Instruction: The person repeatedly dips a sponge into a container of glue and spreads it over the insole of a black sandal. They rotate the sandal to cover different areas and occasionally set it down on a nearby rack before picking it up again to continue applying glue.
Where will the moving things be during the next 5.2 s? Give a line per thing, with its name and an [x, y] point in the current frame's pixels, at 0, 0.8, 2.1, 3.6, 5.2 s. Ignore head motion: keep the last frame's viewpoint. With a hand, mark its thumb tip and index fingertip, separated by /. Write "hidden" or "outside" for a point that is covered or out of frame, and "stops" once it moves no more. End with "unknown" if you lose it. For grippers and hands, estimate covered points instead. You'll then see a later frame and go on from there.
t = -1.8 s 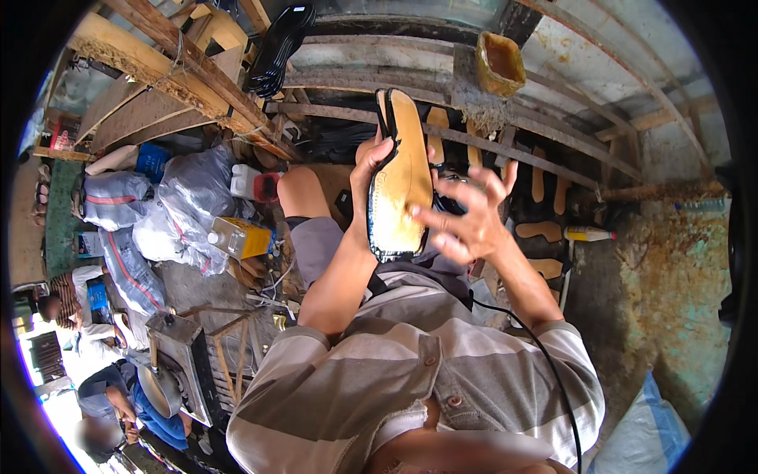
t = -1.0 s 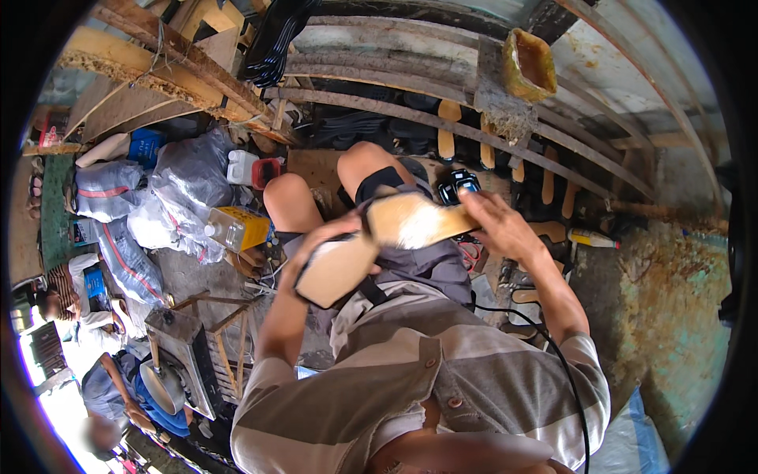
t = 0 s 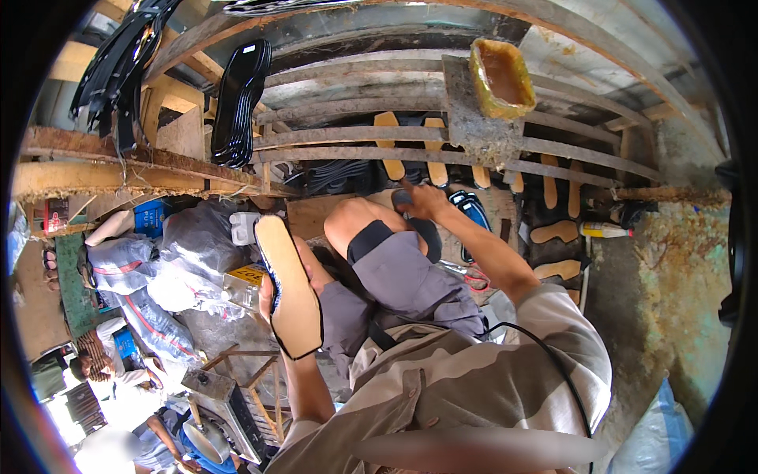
tan insole with black edging: [290, 287] [392, 251] [419, 321] [326, 299] [419, 300]
left hand: [263, 285]/[285, 254] [366, 228]/[379, 186] [403, 292]/[437, 232] [267, 271]/[296, 213] [368, 276]/[416, 238]
right hand: [397, 206]/[405, 182] [535, 95]/[524, 92] [473, 264]/[441, 237] [429, 296]/[424, 208] [443, 248]/[414, 214]

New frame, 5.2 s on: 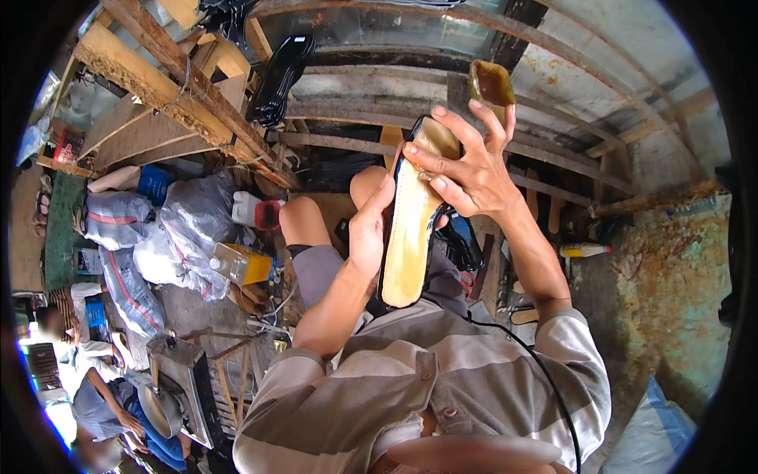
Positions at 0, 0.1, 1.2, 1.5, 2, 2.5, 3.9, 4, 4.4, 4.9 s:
tan insole with black edging: [415, 213] [414, 214] [314, 217] [338, 208] [326, 197] [390, 182] [356, 162] [356, 163] [347, 142] [347, 142]
left hand: [377, 181]/[416, 163] [377, 175]/[420, 162] [289, 204]/[300, 193] [306, 198]/[325, 182] [301, 188]/[326, 168] [373, 211]/[383, 177] [340, 145]/[344, 146] [340, 145]/[341, 148] [358, 147]/[353, 136] [292, 86]/[281, 49]
right hand: [437, 173]/[417, 148] [432, 181]/[411, 158] [553, 214]/[503, 184] [377, 137]/[387, 141] [505, 110]/[518, 102] [475, 146]/[457, 124] [519, 171]/[491, 156] [511, 169]/[483, 155] [481, 178]/[452, 158] [498, 211]/[477, 190]

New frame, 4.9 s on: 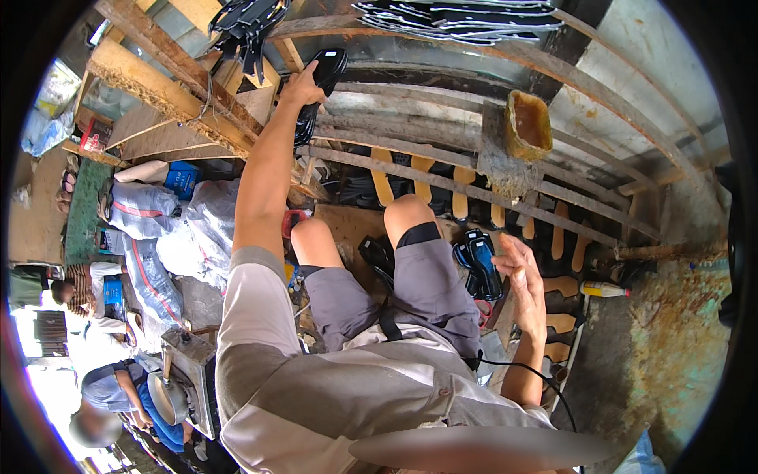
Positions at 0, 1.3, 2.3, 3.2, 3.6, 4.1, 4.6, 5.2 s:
tan insole with black edging: hidden [399, 244] [410, 270] [393, 251] [393, 262] [389, 251] [406, 253] [416, 276]
stack of black and tan insoles: [315, 90] [386, 239] [397, 263] [381, 248] [380, 253] [375, 242] [388, 245] [401, 263]
left hand: [323, 101]/[313, 61] [376, 238]/[418, 223] [389, 249]/[426, 248] [375, 226]/[408, 228] [376, 247]/[408, 241] [357, 237]/[410, 234] [375, 238]/[421, 236] [398, 254]/[435, 249]
right hand: [518, 269]/[501, 238] [614, 179]/[577, 176] [452, 244]/[439, 219] [436, 306]/[410, 269] [431, 235]/[429, 215] [518, 120]/[536, 142] [591, 179]/[544, 157] [453, 232]/[434, 201]

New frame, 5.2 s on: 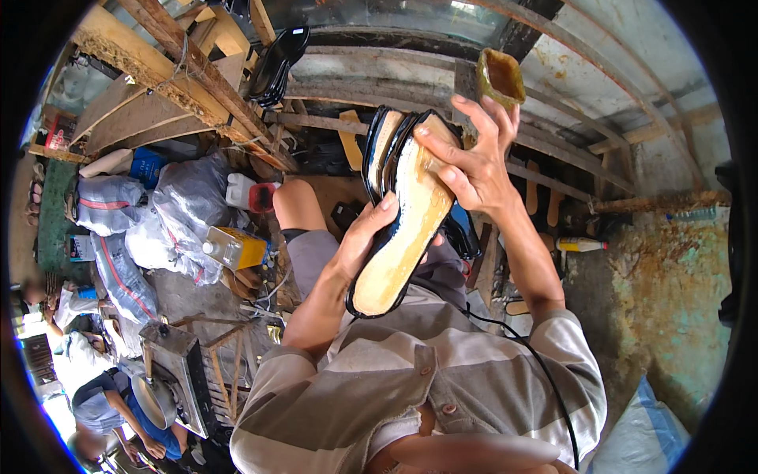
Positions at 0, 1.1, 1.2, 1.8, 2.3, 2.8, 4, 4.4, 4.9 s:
tan insole with black edging: [405, 216] [381, 175] [377, 179] [368, 204] [298, 223] [323, 183] [314, 145] stops
tan insole with black edging: hidden hidden hidden hidden hidden [253, 243] [255, 259] [251, 258] [257, 254]
stack of black and tan insoles: [388, 204] [362, 174] [358, 176] [350, 194] [268, 237] [240, 256] [247, 271] [243, 270] [249, 265]
left hand: [386, 192]/[422, 189] [352, 142]/[391, 137] [349, 147]/[390, 146] [339, 179]/[379, 176] [281, 237]/[264, 222] [236, 249]/[245, 227] [234, 275]/[255, 246] stops
right hand: [442, 165]/[420, 137] [397, 260]/[376, 242] [436, 233]/[388, 219] [405, 173]/[402, 142] [344, 277]/[335, 200] [339, 217]/[351, 176] [319, 166]/[323, 134] [315, 167]/[320, 136] [323, 170]/[321, 139]

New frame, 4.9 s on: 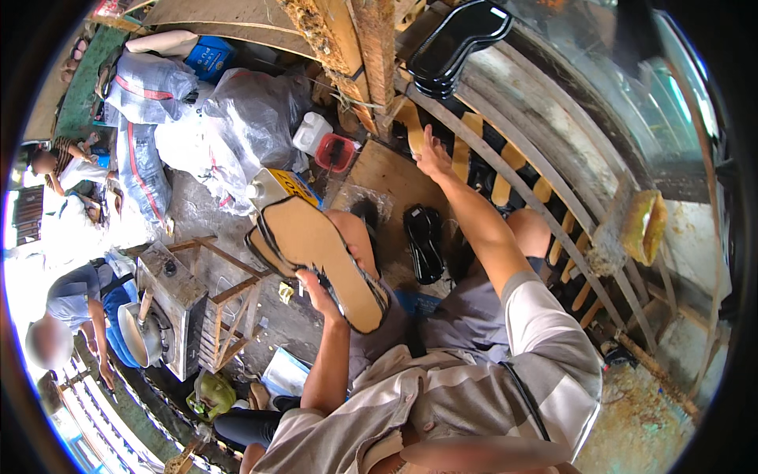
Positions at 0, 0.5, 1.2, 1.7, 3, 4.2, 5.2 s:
tan insole with black edging: [324, 262] [418, 277] [503, 324] [490, 323] [536, 356] [526, 331] [474, 344]
stack of black and tan insoles: [310, 271] [401, 279] [489, 316] [479, 314] [537, 343] [520, 320] [506, 328]
left hand: [290, 279]/[328, 241] [426, 297]/[430, 238] [482, 285]/[540, 291] [468, 281]/[528, 298] [552, 330]/[572, 330] [539, 292]/[563, 298] [426, 310]/[543, 272]
right hand: [417, 159]/[431, 125] [606, 256]/[637, 217] [682, 299]/[656, 295] [668, 299]/[651, 266] [583, 347]/[590, 310] [529, 369]/[533, 335] [534, 345]/[573, 263]

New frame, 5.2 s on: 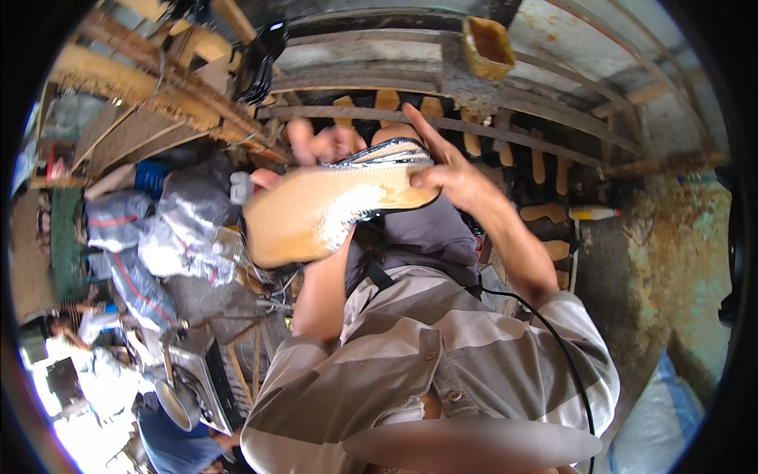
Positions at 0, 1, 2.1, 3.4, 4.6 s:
tan insole with black edging: [335, 207] [397, 192] [392, 195] [301, 108] [275, 113]
stack of black and tan insoles: [353, 180] [378, 180] [374, 190] [297, 244] [303, 238]
left hand: [247, 184]/[297, 115] [355, 182]/[415, 161] [360, 153]/[409, 152] [273, 252]/[302, 223] [275, 248]/[305, 219]
right hand: [419, 188]/[407, 112] [510, 107]/[475, 105] [422, 202]/[399, 181] [280, 115]/[316, 89] [258, 70]/[313, 41]

